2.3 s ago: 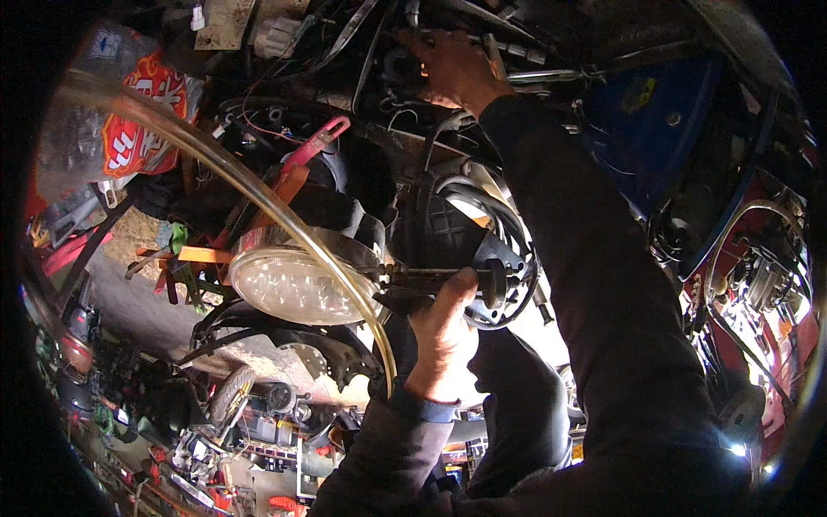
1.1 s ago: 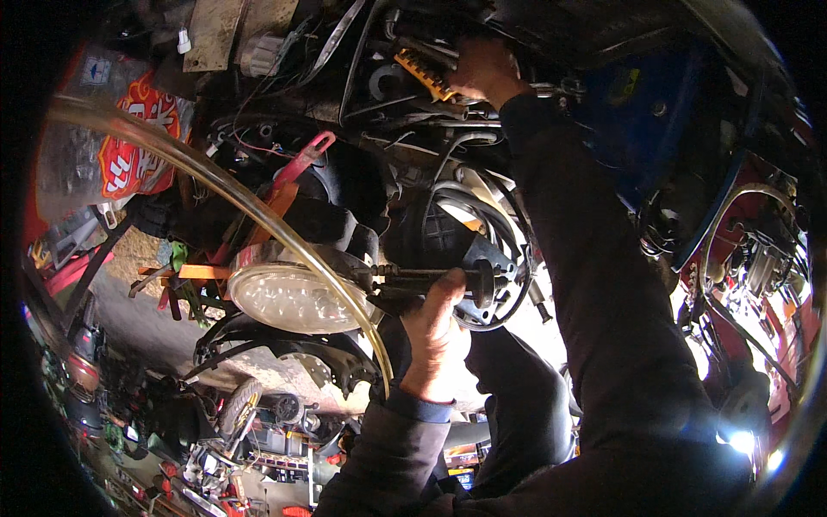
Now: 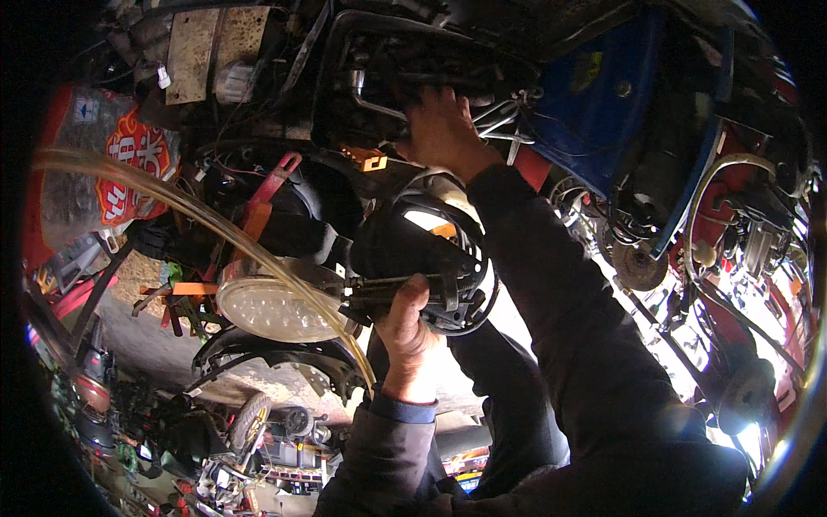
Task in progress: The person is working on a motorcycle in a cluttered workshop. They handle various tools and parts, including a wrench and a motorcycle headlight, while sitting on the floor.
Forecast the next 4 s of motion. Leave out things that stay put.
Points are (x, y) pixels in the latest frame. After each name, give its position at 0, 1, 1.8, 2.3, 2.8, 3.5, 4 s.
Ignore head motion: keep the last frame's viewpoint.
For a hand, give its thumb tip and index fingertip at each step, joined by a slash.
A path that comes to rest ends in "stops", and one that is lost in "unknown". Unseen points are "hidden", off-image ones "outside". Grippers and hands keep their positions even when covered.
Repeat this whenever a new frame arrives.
bunch of socket wrenches: (459, 119) (460, 111) (458, 109) (448, 101) (457, 76) (447, 97) (440, 92)
left hand: (408, 285)/(418, 252) (395, 281)/(407, 267) (404, 281)/(411, 267) (409, 282)/(417, 267) (408, 287)/(416, 271) (405, 279)/(415, 247) (406, 279)/(412, 254)
right hand: (400, 140)/(408, 98) (364, 136)/(377, 103) (427, 168)/(383, 102) (432, 115)/(399, 68) (444, 71)/(439, 58) (433, 126)/(441, 104) (434, 106)/(421, 67)

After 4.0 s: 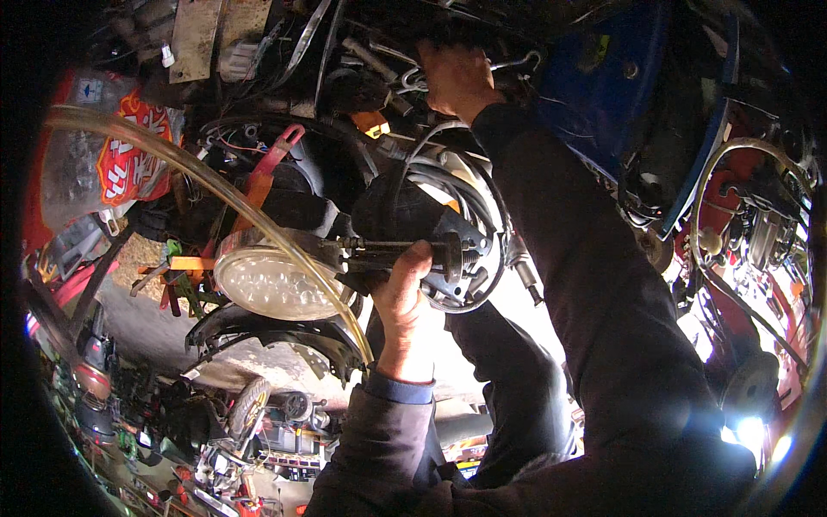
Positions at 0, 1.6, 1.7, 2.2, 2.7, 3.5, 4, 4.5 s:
black device with coiled cable and metal tools: (424, 235) (477, 411) (474, 421) (480, 464) (489, 358) (448, 264) (447, 278) (446, 300)
bunch of socket wrenches: (446, 71) (546, 296) (544, 308) (546, 390) (537, 322) (484, 274) (484, 286) (484, 286)
yellowish clear hose: (233, 196) (233, 196) (233, 196) (233, 196) (233, 196) (233, 196) (233, 196) (343, 216)
left hand: (407, 256)/(414, 231) (484, 446)/(479, 410) (485, 457)/(477, 415) (481, 495)/(486, 457) (499, 367)/(497, 362) (456, 282)/(434, 270) (498, 336)/(486, 309) (334, 416)/(335, 338)
right hand: (439, 86)/(426, 48) (548, 348)/(581, 308) (544, 362)/(575, 324) (540, 419)/(558, 404) (532, 339)/(539, 335) (491, 304)/(496, 292) (513, 319)/(511, 293) (465, 126)/(473, 98)

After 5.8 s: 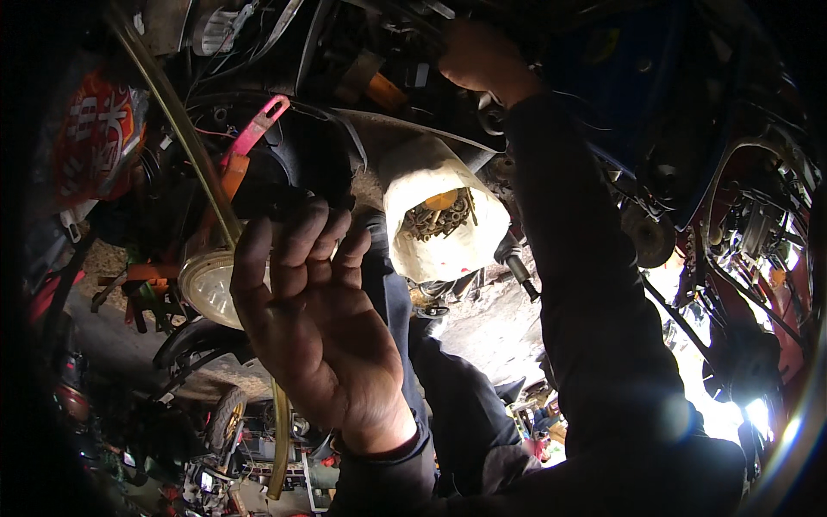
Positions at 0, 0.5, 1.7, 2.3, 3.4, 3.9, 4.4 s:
yellowish clear hose: (217, 200) (266, 248) (222, 256) (184, 249) (166, 232) (171, 223) (195, 246)
long metal wrench: (446, 39) (522, 69) hidden hidden hidden hidden hidden
thick metal socket bar: hidden hidden hidden hidden (477, 73) (545, 276) (464, 288)
left hand: (272, 319)/(261, 215) (390, 249)/(377, 193) (215, 336)/(288, 209) (181, 316)/(240, 206) (169, 306)/(224, 190) (182, 320)/(246, 189) (202, 334)/(272, 198)
right hand: (449, 68)/(445, 56) (521, 123)/(523, 92) (492, 251)/(501, 246) (455, 62)/(457, 36) (472, 43)/(486, 19) (492, 310)/(503, 291) (455, 306)/(462, 303)

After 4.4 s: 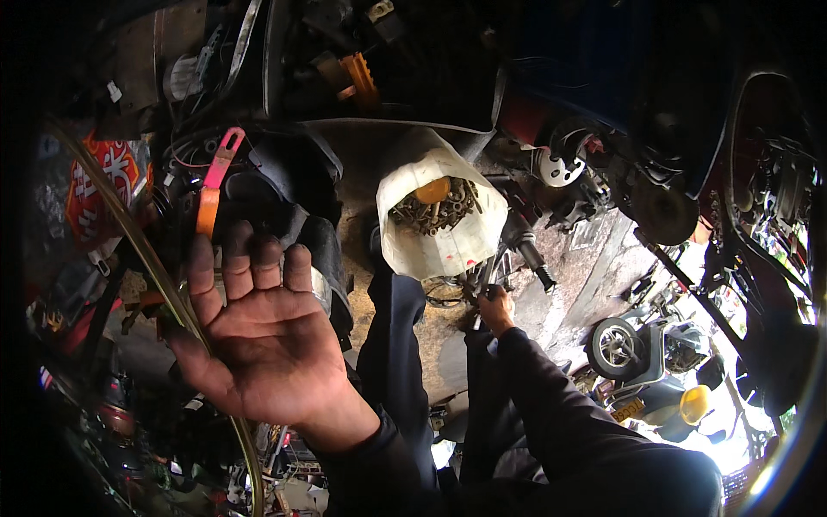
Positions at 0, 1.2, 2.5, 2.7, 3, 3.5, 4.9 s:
yellowish clear hose: (162, 278) (145, 261) (141, 254) (142, 253) (143, 263) (144, 263) (158, 252)
left hand: (173, 346)/(200, 234) (154, 321)/(183, 226) (153, 310)/(193, 204) (156, 314)/(195, 202) (152, 320)/(187, 212) (157, 322)/(188, 218) (196, 279)/(242, 234)
right hand: (481, 297)/(488, 293) (406, 48)/(443, 43) (301, 71)/(384, 38) (269, 80)/(340, 46) (405, 70)/(421, 79) (433, 106)/(439, 100) (309, 71)/(303, 52)

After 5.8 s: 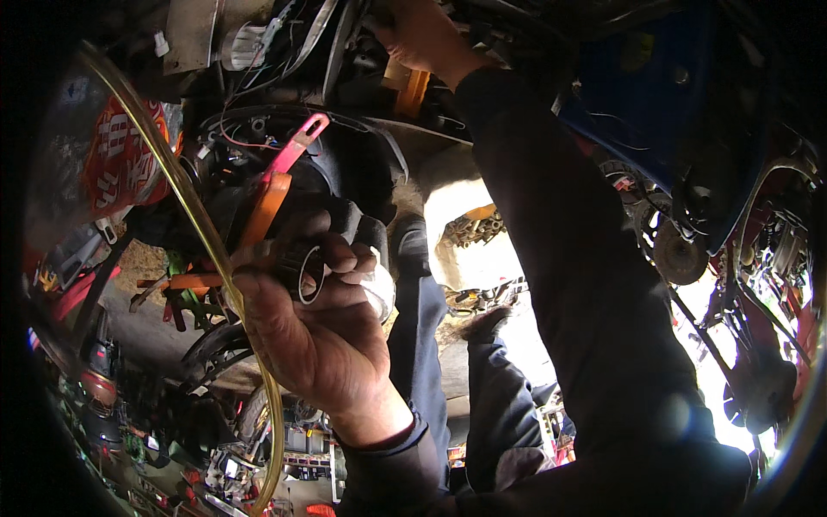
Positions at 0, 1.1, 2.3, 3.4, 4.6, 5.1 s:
yellowish clear hose: (207, 233) (206, 226) (212, 219) (213, 227) stops
ribbed metal ring socket: (300, 271) (292, 256) (297, 249) (301, 248) (315, 247) (304, 247)
left hand: (227, 298)/(294, 246) (237, 286)/(281, 241) (243, 281)/(285, 236) (249, 286)/(290, 232) (260, 281)/(304, 230) (245, 288)/(290, 235)
right hand: (366, 27)/(370, 14) (429, 28)/(437, 23) (440, 41)/(437, 37) (442, 101)/(449, 98) (390, 77)/(387, 53) (422, 82)/(418, 51)

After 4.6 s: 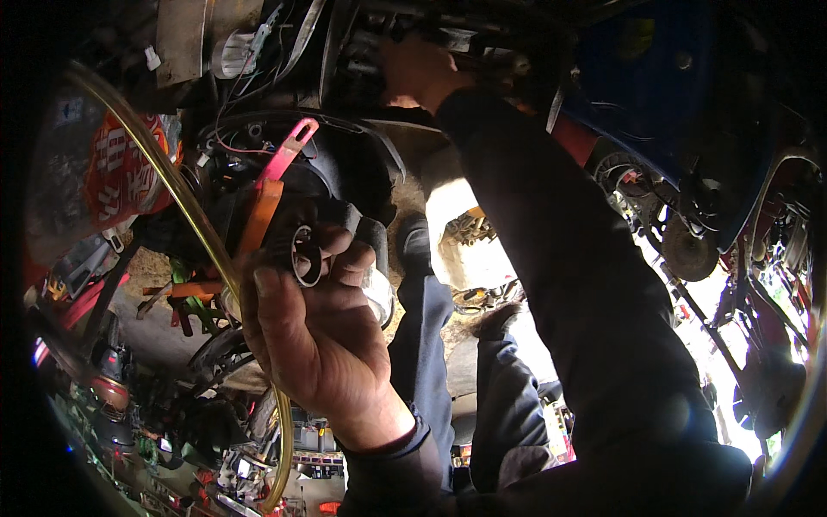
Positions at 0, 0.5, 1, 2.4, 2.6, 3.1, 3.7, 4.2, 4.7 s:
yellowish clear hose: (207, 235) (205, 238) (208, 239) (199, 228) (199, 230) (202, 228) (204, 227) (194, 224) (199, 231)
right hand: (386, 76)/(382, 51) (420, 79)/(413, 48) (435, 68)/(435, 53) (478, 56)/(477, 53) (448, 57)/(453, 61) (488, 95)/(493, 101) (411, 29)/(413, 23) (442, 98)/(445, 98) (441, 49)/(437, 32)

